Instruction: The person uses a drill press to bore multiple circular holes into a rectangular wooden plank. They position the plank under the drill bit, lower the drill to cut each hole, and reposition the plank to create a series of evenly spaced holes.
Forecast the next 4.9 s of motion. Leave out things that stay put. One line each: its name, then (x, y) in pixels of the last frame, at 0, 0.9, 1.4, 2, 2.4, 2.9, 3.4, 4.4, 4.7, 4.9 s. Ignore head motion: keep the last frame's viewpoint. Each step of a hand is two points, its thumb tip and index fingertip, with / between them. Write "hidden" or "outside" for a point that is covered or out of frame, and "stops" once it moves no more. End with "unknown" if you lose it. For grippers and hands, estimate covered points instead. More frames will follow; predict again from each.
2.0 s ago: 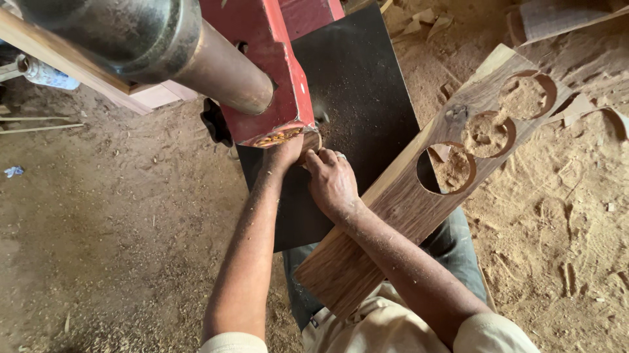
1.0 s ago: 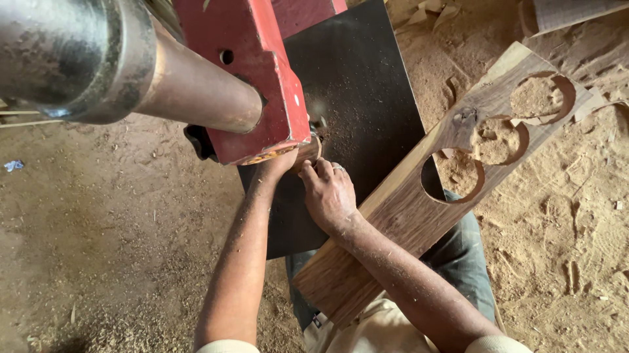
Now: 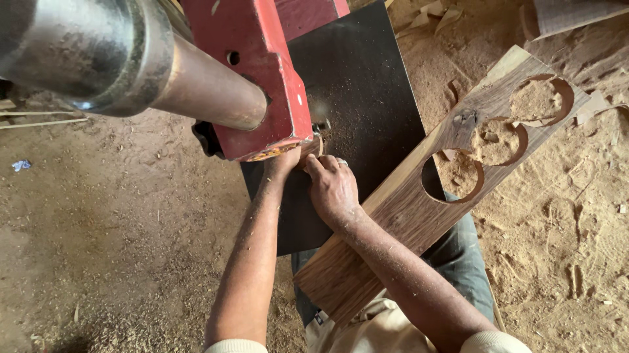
round wooden disc: (311, 148) (312, 147) (309, 149) (311, 149) (310, 146) (299, 161) (277, 203) (282, 234) (285, 237) (279, 248)
left hand: (301, 137)/(301, 136) (301, 136)/(301, 135) (300, 136)/(305, 133) (299, 137)/(303, 134) (297, 136)/(301, 134) (257, 154)/(265, 152) (193, 229)/(227, 223) (206, 277)/(239, 262) (210, 296)/(236, 269) (243, 279)/(244, 266)
right hand: (318, 176)/(310, 158) (320, 174)/(312, 162) (316, 174)/(309, 163) (310, 172)/(308, 166) (314, 171)/(307, 161) (303, 180)/(310, 160) (266, 276)/(272, 240) (265, 303)/(245, 264) (271, 300)/(264, 250) (286, 287)/(275, 250)

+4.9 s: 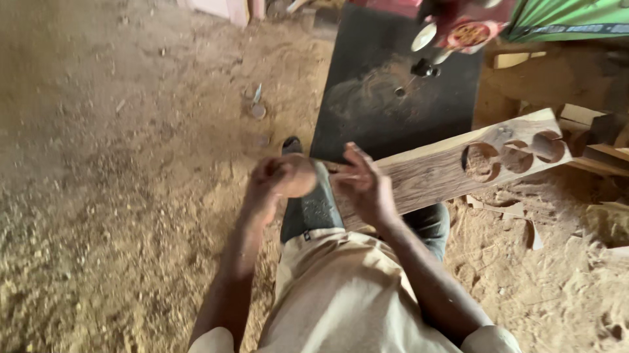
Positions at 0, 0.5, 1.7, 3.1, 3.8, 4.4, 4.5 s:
wooden plank with round holes: (450, 171) (450, 171) (313, 198) (364, 146) (398, 127) (397, 114) (397, 114)
round wooden disc: (296, 176) (272, 191) (285, 126) (285, 126) (285, 126) hidden hidden
left hand: (288, 165)/(287, 160) (258, 180)/(254, 182) (199, 250)/(218, 250) (289, 227)/(284, 223) (324, 182)/(284, 184) (291, 100)/(270, 83) (289, 101)/(269, 91)
right hand: (340, 181)/(352, 146) (463, 225)/(472, 214) (390, 190)/(401, 174) (451, 87)/(461, 76) (445, 100)/(448, 86) (436, 141)/(453, 117) (436, 140)/(453, 117)

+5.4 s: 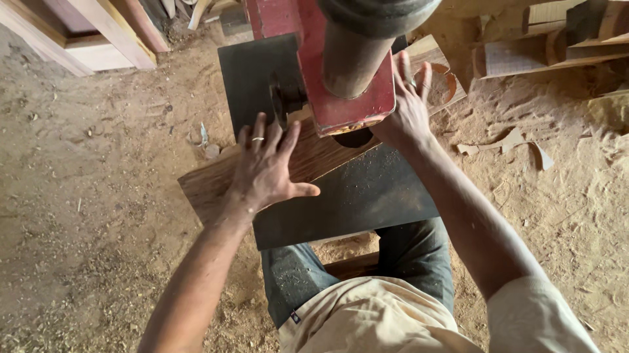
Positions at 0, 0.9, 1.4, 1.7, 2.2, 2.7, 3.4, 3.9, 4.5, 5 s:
wooden plank with round holes: (322, 135) (336, 126) (332, 130) (332, 131) (330, 127) (326, 128) (326, 130) (324, 125) stops
left hand: (314, 194)/(292, 124) (320, 184)/(310, 129) (319, 182)/(308, 122) (320, 182)/(308, 121) (320, 181)/(307, 117) (316, 175)/(285, 104) (298, 190)/(269, 117) (305, 185)/(278, 108) (304, 184)/(279, 104) (306, 183)/(281, 102)
right hand: (361, 109)/(373, 59) (382, 139)/(400, 107) (379, 137)/(399, 108) (379, 136)/(399, 108) (379, 136)/(399, 107) (380, 135)/(399, 108) (381, 134)/(404, 113) (375, 134)/(395, 108) stops

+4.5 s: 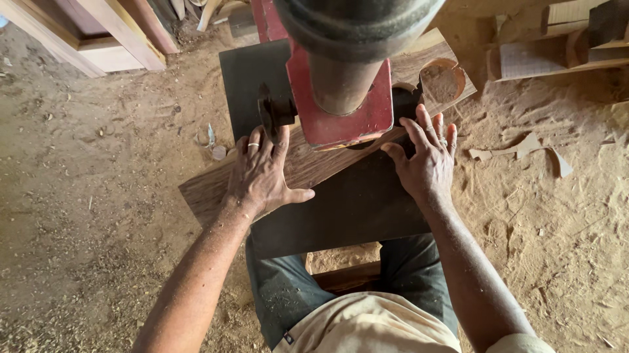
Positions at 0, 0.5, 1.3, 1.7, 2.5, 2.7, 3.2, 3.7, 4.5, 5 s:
left hand: (308, 199)/(282, 118) (311, 197)/(285, 117) (313, 197)/(286, 116) (314, 197)/(285, 117) (313, 195)/(284, 120) (313, 196)/(281, 120) (313, 197)/(281, 122) (313, 196)/(282, 120) (254, 197)/(223, 136) (248, 198)/(220, 147)
right hand: (382, 145)/(405, 118) (383, 145)/(406, 118) (384, 144)/(406, 118) (385, 142)/(406, 116) (385, 141)/(406, 114) (385, 141)/(406, 114) (382, 138)/(403, 110) (348, 92)/(341, 49) (334, 108)/(322, 68) (333, 106)/(322, 68)

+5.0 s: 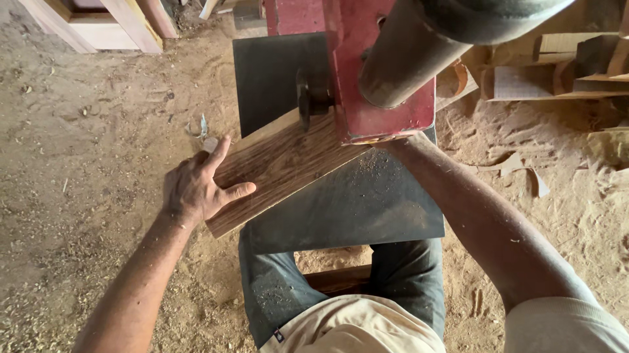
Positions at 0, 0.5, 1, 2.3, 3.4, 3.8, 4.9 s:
wooden plank with round holes: (332, 136) (326, 138) (326, 135) (322, 137) (319, 137) (315, 140) (322, 138)
left hand: (251, 192)/(225, 137) (253, 195)/(225, 140) (254, 196)/(224, 143) (260, 204)/(222, 156) (267, 207)/(224, 166) (270, 211)/(225, 172) (284, 217)/(267, 189)
right hand: (348, 108)/(340, 69) (346, 107)/(337, 70) (348, 105)/(341, 69) (353, 96)/(347, 63) (352, 92)/(347, 61) (357, 92)/(353, 62) (330, 68)/(330, 39)

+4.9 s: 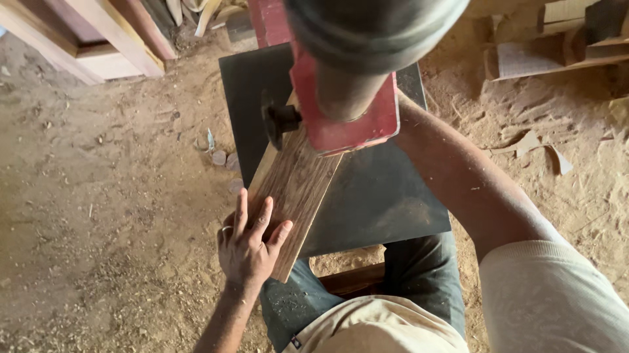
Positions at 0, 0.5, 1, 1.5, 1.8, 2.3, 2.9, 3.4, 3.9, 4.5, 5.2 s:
wooden plank with round holes: (316, 142) (312, 141) (311, 141) (310, 143) (310, 143) (306, 144) (302, 144) (301, 145) (302, 150) (304, 154) (309, 151)
left hand: (289, 225)/(269, 198) (293, 227)/(271, 202) (295, 227)/(273, 202) (301, 231)/(278, 208) (303, 231)/(279, 210) (308, 234)/(283, 212) (315, 237)/(291, 218) (321, 238)/(297, 220) (331, 218)/(320, 189) (325, 215)/(318, 188) (337, 117)/(328, 77)
right hand: (316, 71)/(313, 41) (311, 58)/(309, 32) (303, 60)/(299, 37) (291, 69)/(291, 47) (281, 73)/(286, 52) (311, 57)/(289, 42) (297, 65)/(276, 39) (293, 66)/(271, 39) (292, 97)/(273, 60) (332, 260)/(339, 232) (336, 251)/(354, 224)

